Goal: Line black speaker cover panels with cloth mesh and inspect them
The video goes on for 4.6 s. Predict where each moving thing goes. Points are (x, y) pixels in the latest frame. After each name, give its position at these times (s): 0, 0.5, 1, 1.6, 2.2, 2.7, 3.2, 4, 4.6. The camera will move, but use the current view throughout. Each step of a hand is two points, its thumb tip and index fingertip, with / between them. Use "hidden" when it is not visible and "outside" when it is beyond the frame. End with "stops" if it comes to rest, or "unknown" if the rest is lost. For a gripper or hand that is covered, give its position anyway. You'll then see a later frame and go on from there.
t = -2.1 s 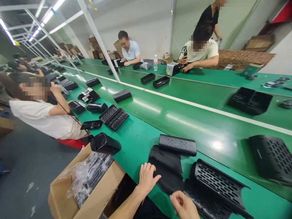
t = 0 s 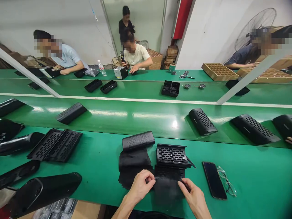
black perforated speaker cover panel: (170, 174) (171, 176) (171, 181) (165, 187) (163, 190) (162, 186) (162, 181) (159, 182) (144, 186)
black cloth mesh sheet: (167, 190) (169, 183) (170, 184) (164, 188) (163, 191) (161, 188) (161, 183) (159, 183) (146, 185)
left hand: (152, 181)/(154, 183) (156, 170)/(156, 168) (162, 180)/(155, 172) (146, 173)/(145, 175) (144, 176)/(144, 177) (145, 184)/(146, 173) (143, 178)/(145, 169) (139, 177)/(142, 168) (123, 186)/(128, 171)
right hand: (178, 181)/(179, 184) (181, 172)/(183, 176) (184, 178)/(186, 184) (183, 180)/(182, 180) (181, 181)/(181, 181) (171, 182)/(182, 163) (176, 171)/(176, 166) (177, 172)/(175, 170) (164, 170)/(162, 165)

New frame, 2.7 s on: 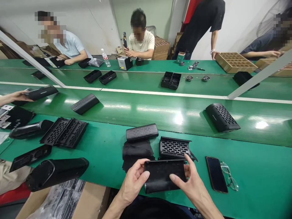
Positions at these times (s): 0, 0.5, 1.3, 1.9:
black perforated speaker cover panel: (165, 175) (164, 171) (161, 172) (147, 174)
black cloth mesh sheet: (163, 177) (164, 172) (162, 172) (149, 174)
left hand: (148, 172)/(149, 162) (147, 167)/(148, 159) (142, 166)/(146, 158) (127, 172)/(131, 160)
right hand: (173, 172)/(186, 156) (180, 163)/(179, 158) (180, 164)/(178, 161) (167, 161)/(165, 156)

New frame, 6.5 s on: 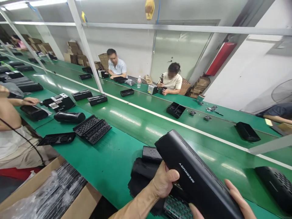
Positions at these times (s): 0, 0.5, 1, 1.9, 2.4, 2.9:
black perforated speaker cover panel: (201, 173) (213, 187) (212, 192) (192, 202) outside outside
black speaker body: (197, 179) (210, 192) (192, 179) (196, 191) outside outside
left hand: (178, 175)/(185, 158) (175, 178)/(177, 137) unknown

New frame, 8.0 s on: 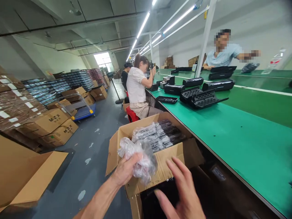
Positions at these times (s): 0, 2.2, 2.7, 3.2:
clear plastic bag of black parts: (139, 159) hidden outside (170, 207)

